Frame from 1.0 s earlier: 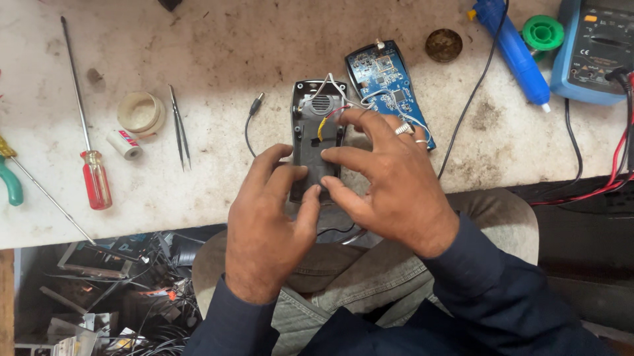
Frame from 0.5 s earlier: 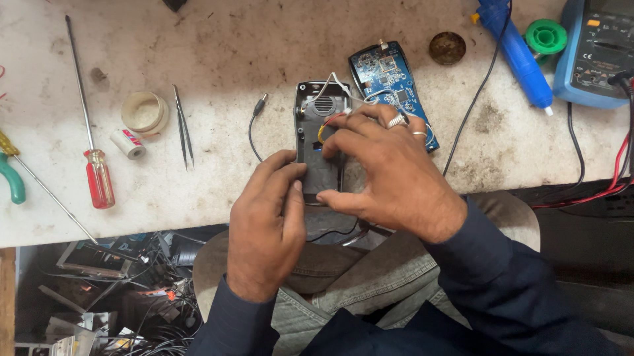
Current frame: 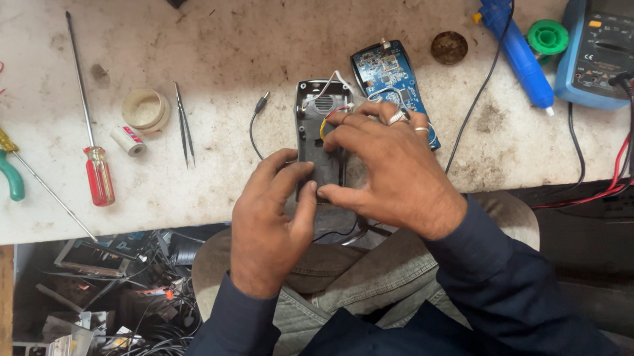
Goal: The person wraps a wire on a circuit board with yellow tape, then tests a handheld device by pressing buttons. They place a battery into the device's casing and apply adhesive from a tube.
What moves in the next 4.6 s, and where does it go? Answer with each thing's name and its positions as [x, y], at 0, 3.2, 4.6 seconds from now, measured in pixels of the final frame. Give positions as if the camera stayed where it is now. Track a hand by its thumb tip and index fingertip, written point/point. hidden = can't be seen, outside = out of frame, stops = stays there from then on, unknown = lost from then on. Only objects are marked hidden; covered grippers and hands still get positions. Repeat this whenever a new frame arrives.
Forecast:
flat black battery: [323, 166] [316, 148] [316, 148]
left hand: [309, 185]/[306, 163] outside [282, 281]/[306, 264]
right hand: [329, 194]/[333, 152] [341, 156]/[338, 147] [378, 264]/[369, 268]

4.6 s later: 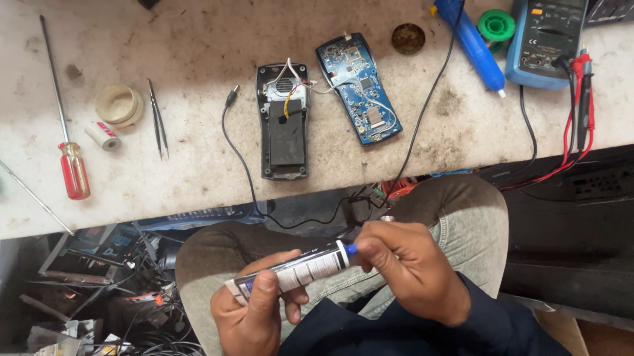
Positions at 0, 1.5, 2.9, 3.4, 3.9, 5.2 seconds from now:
flat black battery: [286, 135] [286, 135] [286, 135] [286, 135] [306, 142] [306, 148]
adhesive tube with blue nozzle: [293, 273] [278, 268] [257, 288] [231, 269] [244, 271] [250, 265]
small blue tube cap: [355, 251] [453, 88] stops
left hand: [265, 273]/[289, 257] [233, 268]/[272, 261] [217, 290]/[249, 276] [214, 282]/[220, 256] [233, 282]/[239, 262] [246, 273]/[247, 253]
right hand: [358, 252]/[350, 257] [351, 243]/[351, 234] [381, 230]/[374, 251] [308, 175]/[303, 135] [314, 180]/[310, 120] [305, 173]/[316, 122]

